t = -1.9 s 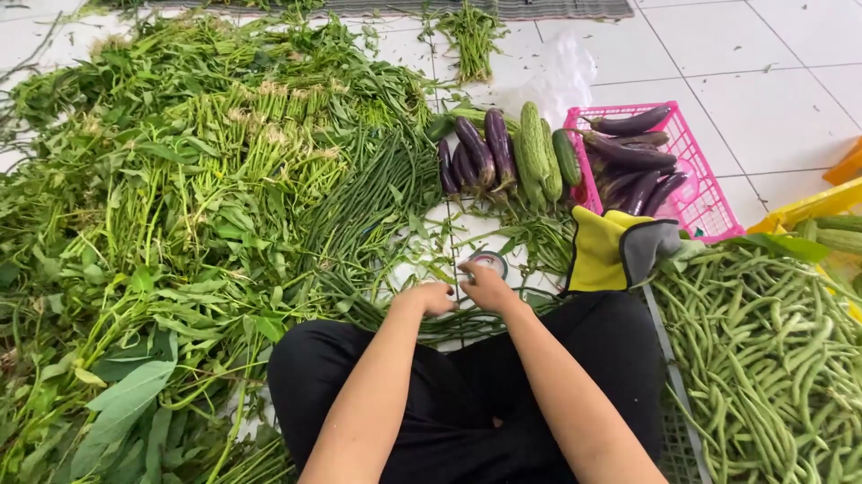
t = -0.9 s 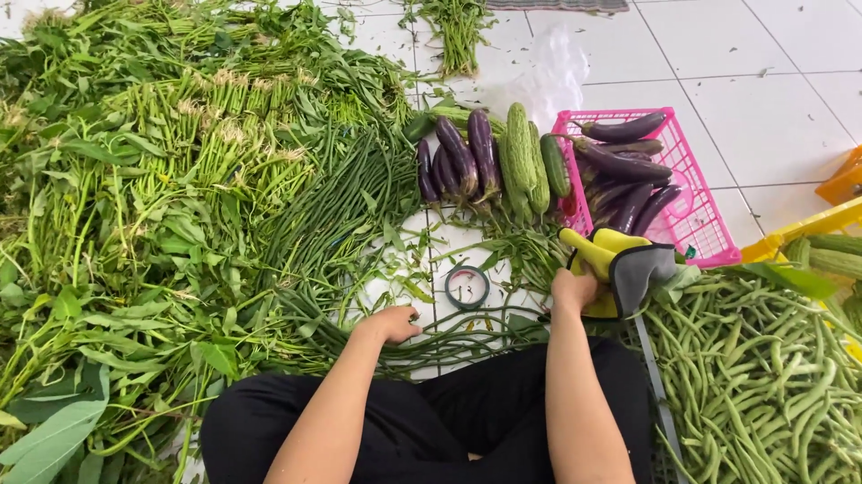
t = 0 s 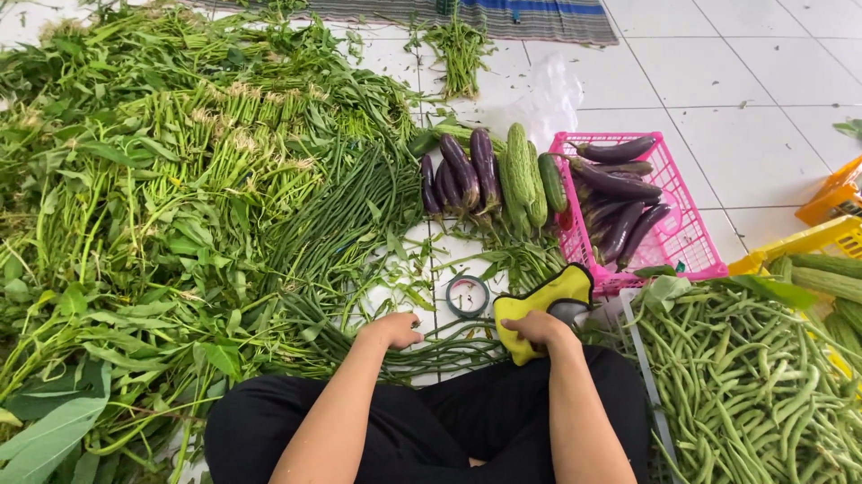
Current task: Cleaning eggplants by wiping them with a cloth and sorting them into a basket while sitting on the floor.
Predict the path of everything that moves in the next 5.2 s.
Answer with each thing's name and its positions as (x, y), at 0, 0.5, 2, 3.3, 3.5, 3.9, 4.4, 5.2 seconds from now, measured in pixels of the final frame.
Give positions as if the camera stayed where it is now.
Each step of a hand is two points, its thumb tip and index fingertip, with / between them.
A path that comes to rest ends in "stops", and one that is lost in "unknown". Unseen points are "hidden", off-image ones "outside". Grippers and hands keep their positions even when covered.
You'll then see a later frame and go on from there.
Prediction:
yellow and grey cloth: (543, 309) (532, 319) (532, 313) (532, 313) (532, 313) (532, 313) (532, 313) (517, 322)
long slender purple eggplant: (642, 230) (642, 230) (642, 230) (656, 195) (640, 176) (556, 156) (401, 255) (401, 256)
left hand: (422, 335)/(415, 324) (422, 337)/(415, 326) (420, 336)/(416, 326) (412, 331)/(408, 322) (415, 330)/(410, 321) (441, 289)/(440, 286) (398, 249)/(404, 249) (398, 245)/(409, 253)
right hand: (506, 322)/(522, 343) (528, 308)/(549, 290) (548, 269)/(552, 256) (638, 202)/(638, 208) (626, 191)/(622, 197) (547, 199)/(558, 170) (423, 291)/(411, 263) (531, 298)/(536, 290)

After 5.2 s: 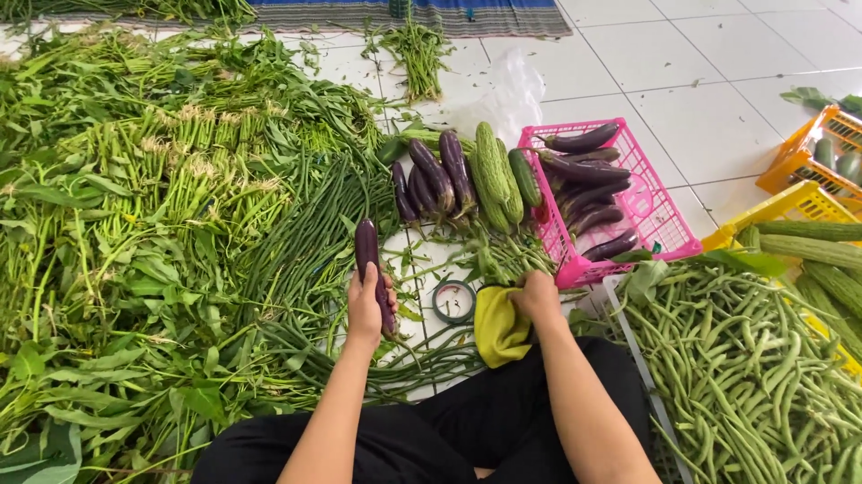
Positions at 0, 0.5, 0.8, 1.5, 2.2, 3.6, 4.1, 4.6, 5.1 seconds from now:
yellow and grey cloth: (502, 323) (511, 305) (545, 276) (534, 297) (466, 344) (422, 302) (451, 272) (427, 282) (408, 316)
long slender purple eggplant: (373, 273) (378, 276) (381, 280) (390, 283) (422, 301) hidden (442, 316) (431, 335) (384, 286)
left hand: (369, 262)/(382, 268) (355, 266)/(388, 274) (357, 264)/(390, 275) (370, 264)/(396, 278) (451, 330)/(432, 315) (380, 288)/(390, 261) (433, 297)/(417, 265) (421, 309)/(409, 289) (374, 286)/(375, 284)
right hand: (513, 296)/(518, 287) (542, 252)/(532, 270) (578, 263)/(574, 230) (565, 252)/(544, 252) (459, 310)/(464, 295) (415, 341)/(396, 336) (444, 319)/(435, 338) (431, 319)/(415, 324) (409, 368)/(391, 359)

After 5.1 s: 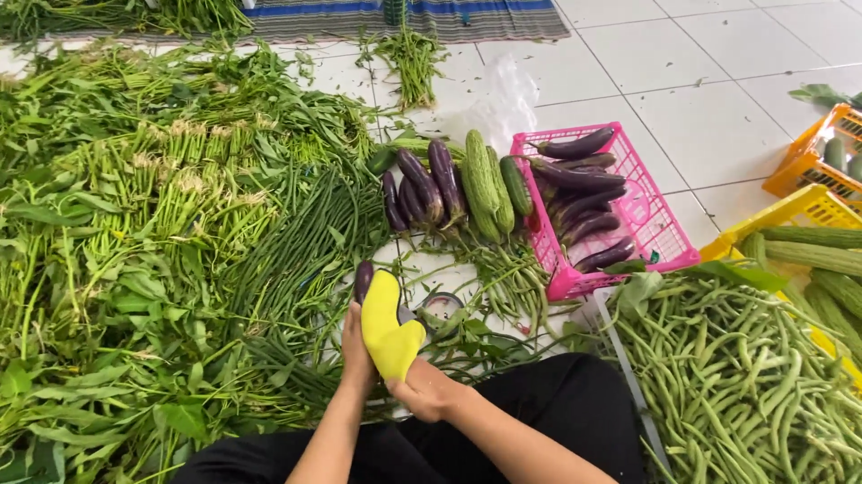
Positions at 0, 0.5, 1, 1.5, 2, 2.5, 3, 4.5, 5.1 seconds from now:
yellow and grey cloth: (389, 329) (446, 304) (442, 323) (442, 315) (412, 337) (445, 299) (401, 329) (450, 298) (410, 320)
long slender purple eggplant: (364, 298) (438, 332) (433, 320) (456, 306) (386, 289) (379, 292) (372, 295) hidden (381, 285)
left hand: (355, 298)/(359, 295) (449, 340)/(442, 327) (422, 327)/(393, 330) (446, 336)/(404, 307) (380, 309)/(388, 293) (403, 326)/(418, 319) (379, 318)/(403, 319) (424, 335)/(451, 353) (367, 310)/(406, 297)
right hand: (392, 382)/(375, 372) (453, 289)/(442, 297) (489, 279)/(476, 287) (465, 288)/(446, 297) (406, 340)/(394, 361) (433, 303)/(435, 285) (408, 339)/(408, 347) (452, 295)/(441, 304) (409, 366)/(401, 368)

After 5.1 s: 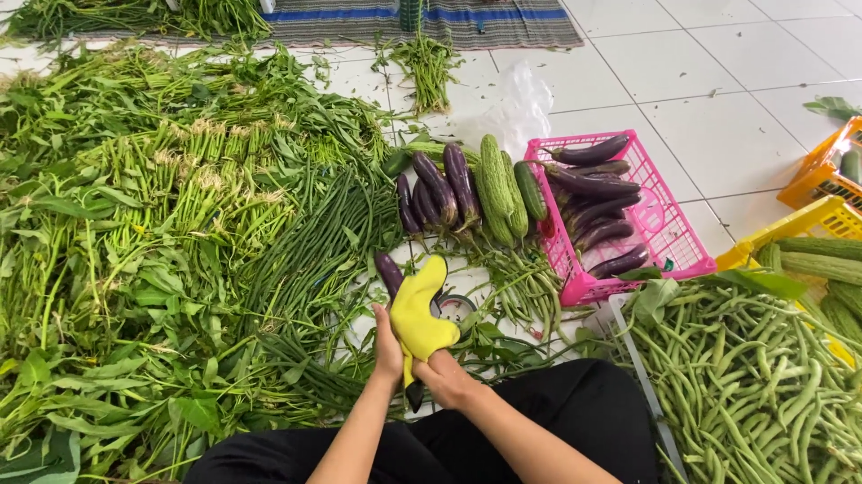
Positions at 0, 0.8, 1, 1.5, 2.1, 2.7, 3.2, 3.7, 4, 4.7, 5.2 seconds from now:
yellow and grey cloth: (420, 319) (423, 332) (429, 332) (443, 306) (438, 295) (456, 312) (426, 318) (429, 321) (460, 305) (402, 339) (452, 308)
long slender purple eggplant: (392, 284) (394, 292) (409, 282) (439, 309) (447, 327) (455, 345) (388, 292) (409, 278) (455, 369) (373, 288) (439, 358)
left hand: (378, 307)/(416, 296) (384, 307)/(416, 314) (402, 308)/(428, 301) (420, 323)/(449, 346) (424, 325)/(437, 362) (467, 365)/(457, 374) (410, 318)/(393, 310) (430, 331)/(440, 336) (452, 342)/(466, 356) (375, 299)/(372, 281) (437, 324)/(454, 335)
right hand: (418, 364)/(410, 366) (418, 361)/(413, 382) (421, 354)/(412, 362) (467, 308)/(448, 310) (426, 328)/(427, 322) (500, 283)/(488, 283) (429, 330)/(413, 335) (430, 347)/(424, 354) (467, 300)/(452, 312) (406, 351)/(407, 346) (448, 311)/(441, 323)

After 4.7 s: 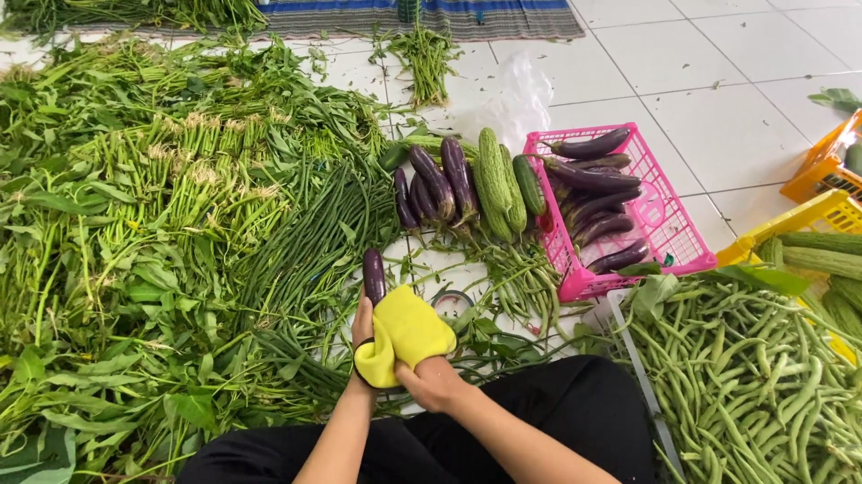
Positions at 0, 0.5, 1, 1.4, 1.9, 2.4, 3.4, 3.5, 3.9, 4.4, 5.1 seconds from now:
yellow and grey cloth: (404, 333) (454, 302) (415, 314) (416, 318) (461, 284) (415, 330) (490, 336) stops
long slender purple eggplant: (374, 282) (441, 352) (419, 268) (412, 275) (434, 297) (374, 279) (422, 275) (433, 281) (437, 289) (458, 262) (402, 202)
left hand: (376, 293)/(373, 275) (439, 318)/(456, 329) (418, 313)/(417, 299) (400, 285)/(405, 308) (412, 304)/(426, 313) (356, 284)/(371, 288) (424, 311)/(431, 288) (428, 318)/(439, 297) (442, 327)/(439, 309) (436, 313)/(447, 320) (447, 328)/(449, 327)
right hand: (407, 346)/(409, 340) (449, 305)/(443, 317) (423, 309)/(419, 303) (445, 309)/(422, 296) (491, 278)/(472, 264) (423, 363)/(420, 353) (475, 289)/(473, 272) (452, 296)/(444, 283) (440, 295)/(436, 294) (468, 254)/(457, 278) (410, 221)/(421, 187)

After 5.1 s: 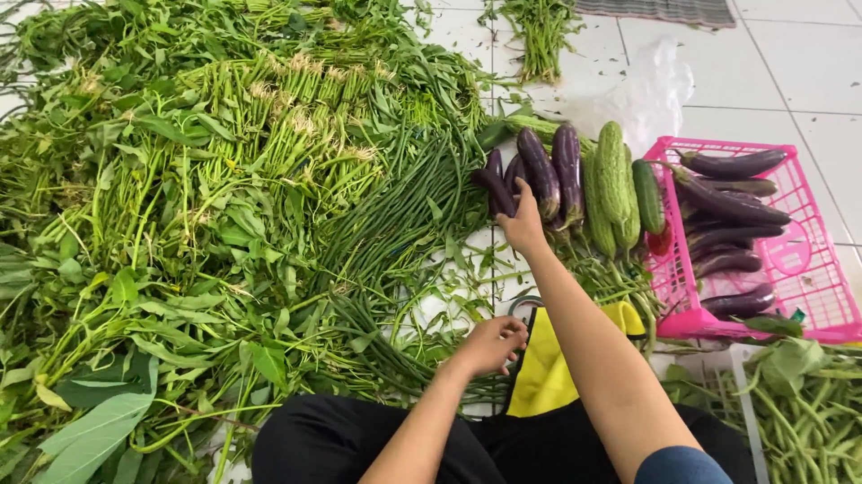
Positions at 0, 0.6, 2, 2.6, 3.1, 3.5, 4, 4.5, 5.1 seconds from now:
long slender purple eggplant: (498, 194) (499, 173) (493, 188) stops
dull purple eggplant: (729, 263) (729, 263) (700, 243) (716, 242) (715, 231) (723, 214) (593, 249) (471, 332) (491, 319)
left hand: (522, 335)/(522, 334) (520, 344)/(519, 336) (483, 364)/(485, 358) (495, 360)/(496, 353) (504, 358)/(504, 352) (525, 340)/(526, 334) (519, 316)/(520, 309) (454, 307)/(473, 311) (519, 384)/(531, 353)
right hand: (501, 214)/(519, 180) (495, 203)/(498, 180) (664, 237)/(716, 251) (694, 234)/(685, 235) (692, 226)/(692, 223) (678, 221)/(699, 207) (555, 271)/(583, 233) (462, 356)/(483, 307) (483, 352)/(488, 318)

